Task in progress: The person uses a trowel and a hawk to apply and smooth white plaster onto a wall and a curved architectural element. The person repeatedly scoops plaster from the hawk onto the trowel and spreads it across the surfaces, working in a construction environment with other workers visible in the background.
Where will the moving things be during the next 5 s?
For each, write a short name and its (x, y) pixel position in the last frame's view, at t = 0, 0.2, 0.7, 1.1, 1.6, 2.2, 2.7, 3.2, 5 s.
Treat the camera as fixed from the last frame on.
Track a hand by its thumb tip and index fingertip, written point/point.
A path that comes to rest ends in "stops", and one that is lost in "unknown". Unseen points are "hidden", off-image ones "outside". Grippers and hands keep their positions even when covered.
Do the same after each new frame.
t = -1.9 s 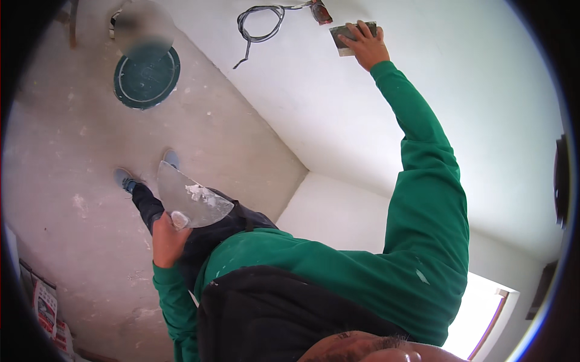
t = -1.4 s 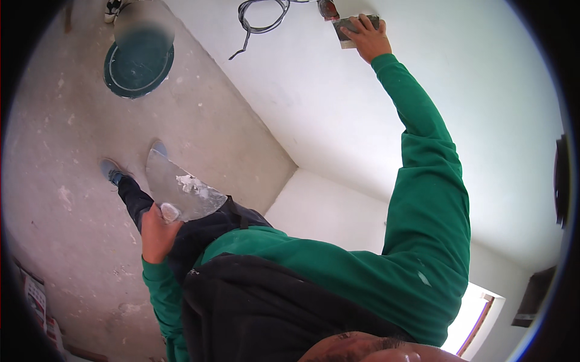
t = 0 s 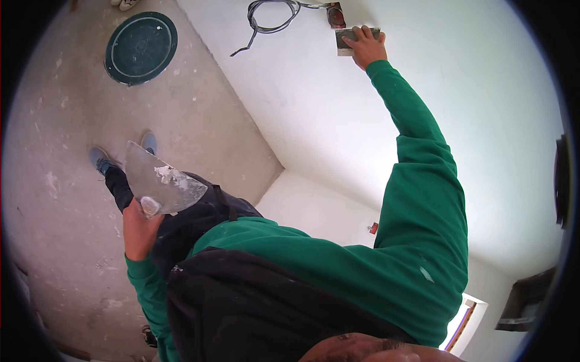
wide metal putty knife with wooden handle: (159, 185) (156, 184) (176, 159) (183, 148) (153, 165) (153, 165) (153, 164) (153, 165) (148, 168)
rectangular dark steel plaster scraper: (353, 41) (354, 46) (231, 154) (238, 148) (344, 37) (349, 32) (349, 32) (348, 44) (350, 35)
left hand: (162, 208)/(152, 194) (158, 207)/(148, 193) (163, 191)/(150, 179) (171, 184)/(160, 170) (149, 195)/(139, 185) stops
right hand: (359, 48)/(348, 38) (358, 49)/(348, 41) (276, 153)/(228, 143) (272, 162)/(231, 157) (355, 50)/(337, 34) (357, 40)/(342, 28) (357, 43)/(341, 28) (359, 52)/(347, 42) (353, 44)/(343, 32)

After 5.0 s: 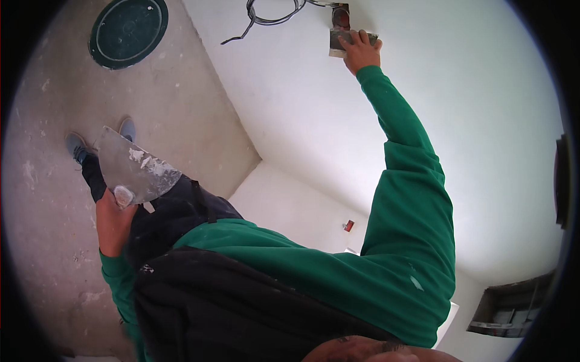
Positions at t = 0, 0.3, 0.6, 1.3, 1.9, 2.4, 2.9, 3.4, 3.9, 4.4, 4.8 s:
wide metal putty knife with wooden handle: (132, 171) (132, 171) (133, 173) (130, 173) (121, 178) (150, 144) (59, 61) hidden outside outside outside
rectangular dark steel plaster scraper: (348, 43) (345, 54) (345, 45) (347, 47) (332, 45) (242, 181) (309, 76) (319, 40) (319, 39) (325, 41) (326, 41)
left hand: (132, 201)/(124, 186) (133, 202)/(124, 187) (132, 204)/(123, 189) (131, 205)/(122, 190) (120, 207)/(108, 197) (161, 198)/(150, 171) (51, 135)/(43, 119) unknown
right hand: (350, 52)/(342, 38) (349, 58)/(342, 49) (349, 53)/(341, 40) (349, 60)/(342, 48) (328, 63)/(338, 48) (253, 180)/(257, 180) (308, 81)/(306, 77) (313, 42)/(312, 41) (314, 41)/(312, 41) (319, 43)/(320, 43) (320, 44)/(323, 43)

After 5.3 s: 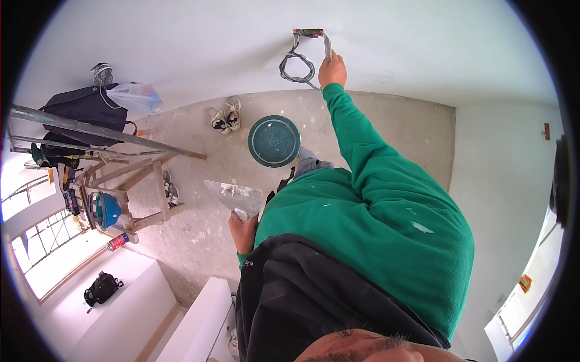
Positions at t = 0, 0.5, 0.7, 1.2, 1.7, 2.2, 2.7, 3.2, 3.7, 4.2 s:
wide metal putty knife with wooden handle: (237, 198) (234, 196) (236, 194) (240, 213) (239, 277) (238, 315) (201, 320) (171, 315) (147, 310) (134, 301)
rectangular dark steel plaster scraper: (327, 47) (324, 52) (306, 67) (246, 178) (221, 267) (226, 326) (177, 305) (151, 291) (140, 308) (112, 307)
left hand: (257, 209)/(250, 210) (255, 208)/(249, 207) (256, 208)/(251, 207) (251, 225)/(243, 218) (256, 283)/(248, 276) (250, 312)/(253, 311) (210, 321)/(209, 319) (179, 316)/(180, 316) (154, 313)/(153, 312) (139, 303)/(139, 302)
right hand: (328, 57)/(330, 50) (323, 63)/(326, 58) (305, 81)/(307, 74) (262, 166)/(246, 174) (214, 273)/(220, 272) (225, 322)/(224, 331) (170, 305)/(174, 307) (149, 291)/(145, 289) (140, 303)/(143, 311) (112, 304)/(111, 308)

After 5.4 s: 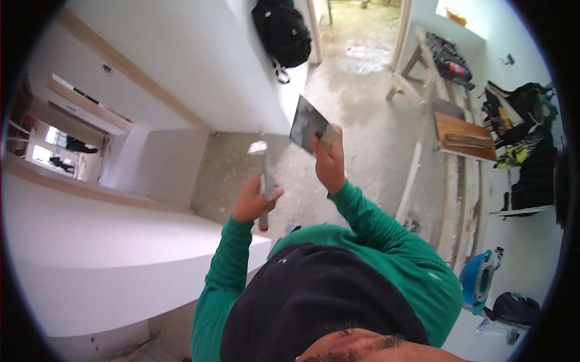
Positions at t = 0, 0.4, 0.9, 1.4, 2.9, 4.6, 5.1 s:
wide metal putty knife with wooden handle: (266, 169) (294, 167) (290, 151) (286, 161) (244, 124) (176, 191) (165, 150)
rectangular dark steel plaster scraper: (312, 128) (320, 144) (349, 141) (311, 142) (254, 77) (249, 132) (252, 128)
left hand: (280, 190)/(268, 190) (307, 194)/(301, 196) (310, 183)/(303, 188) (306, 186)/(298, 174) (240, 142)/(237, 142) (180, 185)/(180, 187) (168, 155)/(168, 158)
right hand: (316, 138)/(319, 127) (323, 158)/(323, 147) (362, 138)/(358, 129) (321, 137)/(318, 130) (257, 84)/(257, 79) (251, 133)/(250, 132) (247, 129)/(250, 129)

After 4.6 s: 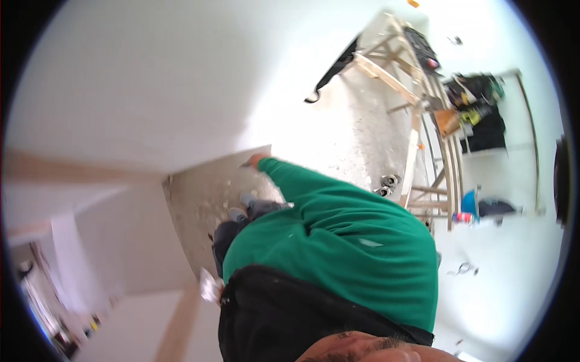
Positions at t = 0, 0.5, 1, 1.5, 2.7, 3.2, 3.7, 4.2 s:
wide metal putty knife with wooden handle: (210, 287) (147, 246) (129, 248) (92, 235) (59, 247) (46, 256) (49, 256) (54, 288)
rectangular dark steel plaster scraper: (247, 164) (256, 160) (217, 192) (117, 203) (42, 200) (40, 223) (54, 245) (37, 261)
left hand: (209, 278)/(209, 279) (158, 251)/(159, 254) (130, 250)/(131, 254) (102, 247)/(102, 243) (66, 250)/(70, 251) (50, 258)/(52, 258) (50, 252)/(54, 254) (53, 277)/(56, 275)
right hand: (254, 165)/(246, 163) (251, 163)/(251, 161) (219, 193)/(223, 190) (116, 199)/(117, 198) (43, 199)/(44, 199) (40, 218)/(38, 224) (53, 252)/(58, 254) (40, 256)/(36, 259)

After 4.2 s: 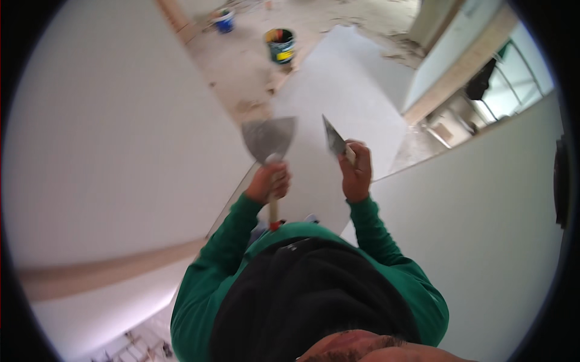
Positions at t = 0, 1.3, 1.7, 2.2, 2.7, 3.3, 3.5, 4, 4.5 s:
wide metal putty knife with wooden handle: (270, 139) (296, 172) (191, 237) outside (144, 278) (247, 174) (254, 177) (254, 187) (274, 160)
rectangular dark steel plaster scraper: (337, 141) (339, 98) (268, 145) (230, 174) (277, 158) (257, 109) (256, 110) (277, 144) (303, 163)
left hand: (282, 166)/(278, 177) (268, 192)/(262, 180) (202, 250)/(191, 247) outside (157, 276)/(149, 275) (254, 203)/(234, 187) (260, 203)/(239, 188) (260, 212)/(244, 196) (276, 186)/(266, 173)
right hand: (335, 162)/(340, 146) (351, 115)/(337, 105) (304, 157)/(304, 152) (231, 173)/(236, 169) (280, 157)/(282, 151) (271, 143)/(271, 141) (273, 147)/(271, 146) (286, 141)/(284, 140) (300, 164)/(297, 148)

